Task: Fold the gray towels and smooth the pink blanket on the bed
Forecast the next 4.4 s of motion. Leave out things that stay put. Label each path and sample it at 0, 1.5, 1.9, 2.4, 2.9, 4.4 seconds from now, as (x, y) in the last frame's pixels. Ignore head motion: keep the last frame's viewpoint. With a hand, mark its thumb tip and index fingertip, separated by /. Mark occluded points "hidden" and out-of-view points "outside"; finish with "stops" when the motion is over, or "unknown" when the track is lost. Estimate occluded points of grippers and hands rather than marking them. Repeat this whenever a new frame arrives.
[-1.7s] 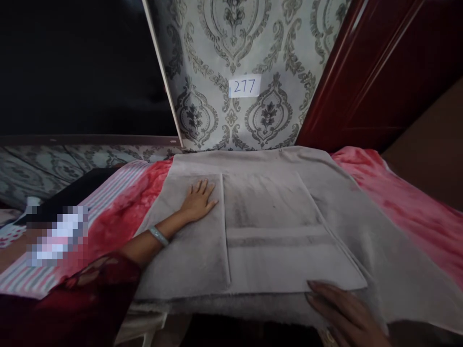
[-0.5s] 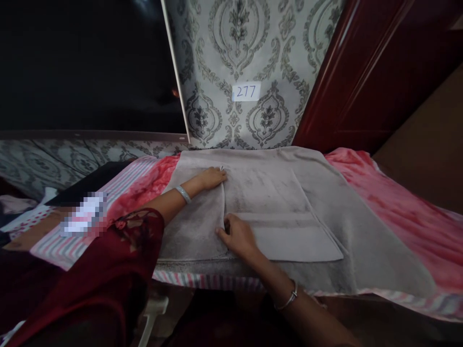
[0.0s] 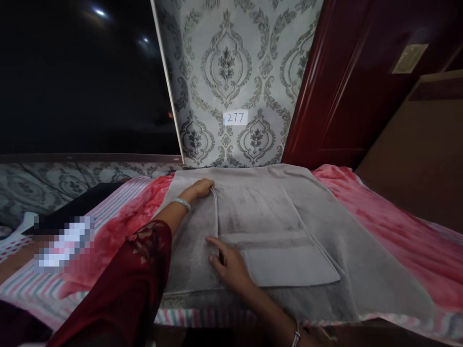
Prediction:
left hand: (206, 190)/(212, 190) (205, 193)/(205, 186) (194, 212)/(191, 200) (195, 214)/(193, 202) (190, 236)/(194, 215) (233, 227)/(236, 213)
right hand: (211, 260)/(205, 241) (234, 241)/(227, 227) (204, 208)/(210, 194) (208, 211)/(213, 197) (210, 263)/(209, 237) (305, 236)/(301, 227)

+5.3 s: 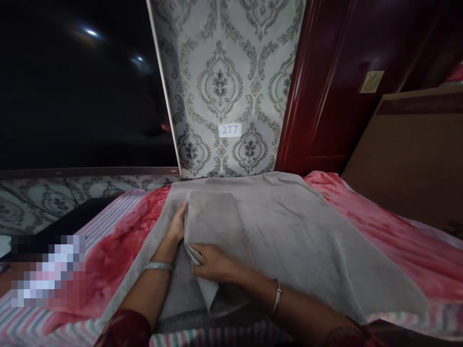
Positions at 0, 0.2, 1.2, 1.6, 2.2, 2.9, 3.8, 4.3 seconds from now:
small gray towel: (211, 249) (211, 250) (202, 247) (202, 247) (203, 252) stops
left hand: (189, 202)/(199, 203) (200, 204)/(200, 203) unknown
right hand: (193, 272)/(187, 262) (202, 293)/(187, 261) (172, 305)/(162, 304) (201, 265)/(197, 244) (205, 279)/(199, 254) (210, 211)/(205, 198) (208, 215)/(209, 205) (209, 235)/(205, 222)

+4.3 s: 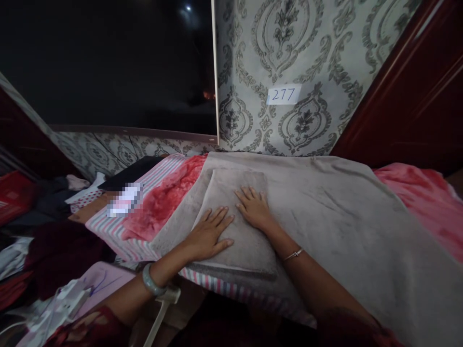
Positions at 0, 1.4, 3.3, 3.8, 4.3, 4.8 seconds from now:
small gray towel: (234, 220) (232, 217) (260, 216) (262, 219) stops
left hand: (231, 244)/(233, 218) (235, 278)/(247, 239) unknown
right hand: (237, 205)/(235, 192) (261, 227)/(267, 205) (310, 190)/(303, 195) (305, 207)/(308, 194) (309, 210)/(311, 200) (280, 198)/(280, 186)

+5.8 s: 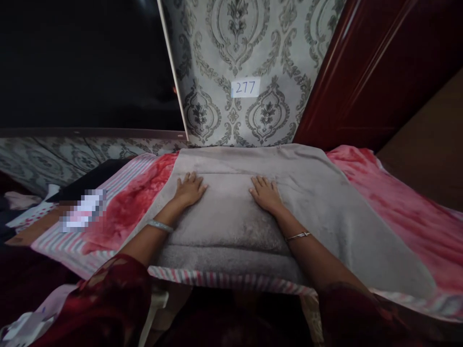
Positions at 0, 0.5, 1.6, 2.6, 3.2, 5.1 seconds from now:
small gray towel: (229, 209) (229, 209) (229, 209) (229, 209) (245, 210) (239, 204)
left hand: (207, 186)/(203, 180) (230, 234)/(232, 212) (185, 222)/(190, 206) (234, 207)/(247, 198) (274, 205)/(276, 209) (201, 170)/(198, 170)
right hand: (251, 189)/(252, 179) (245, 220)/(244, 203) (276, 207)/(282, 193) (279, 212)/(272, 211) (290, 220)/(282, 207) (289, 199)/(285, 193)

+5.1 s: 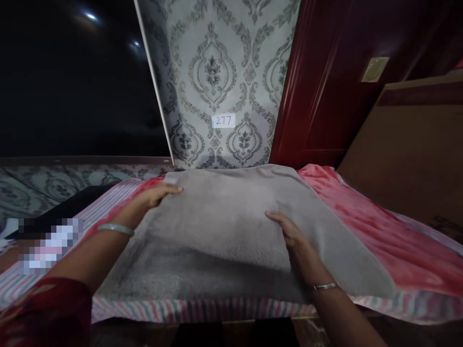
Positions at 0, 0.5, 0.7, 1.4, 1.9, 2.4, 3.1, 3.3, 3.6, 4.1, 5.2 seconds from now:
left hand: (186, 193)/(183, 193) (186, 208)/(185, 209) (187, 215)/(186, 214) (197, 208)/(197, 197) (199, 212)/(198, 202) (199, 212)/(199, 202) (206, 247)/(203, 224) (207, 248)/(204, 225) (205, 248)/(207, 228) (201, 269)/(203, 244) (198, 269)/(205, 247)
right hand: (266, 215)/(263, 211) (260, 218)/(258, 211) (261, 219)/(258, 211) (201, 207)/(197, 196) (225, 207)/(228, 197) (249, 215)/(250, 204) (255, 245)/(256, 227) (266, 246)/(265, 230) (233, 229)/(231, 213) (183, 228)/(177, 217) (193, 210)/(198, 200)

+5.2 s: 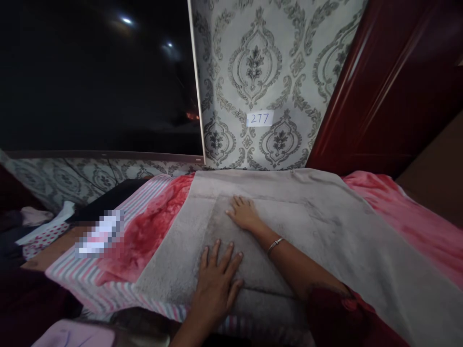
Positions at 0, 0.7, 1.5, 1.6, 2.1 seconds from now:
left hand: (236, 278)/(243, 255) (227, 269)/(230, 250) (216, 220)/(211, 215) (217, 219)/(212, 213) (218, 221)/(211, 207)
right hand: (225, 211)/(229, 200) (320, 243)/(314, 232) (319, 247)/(314, 237) (318, 245)/(315, 236) (315, 245)/(319, 225)

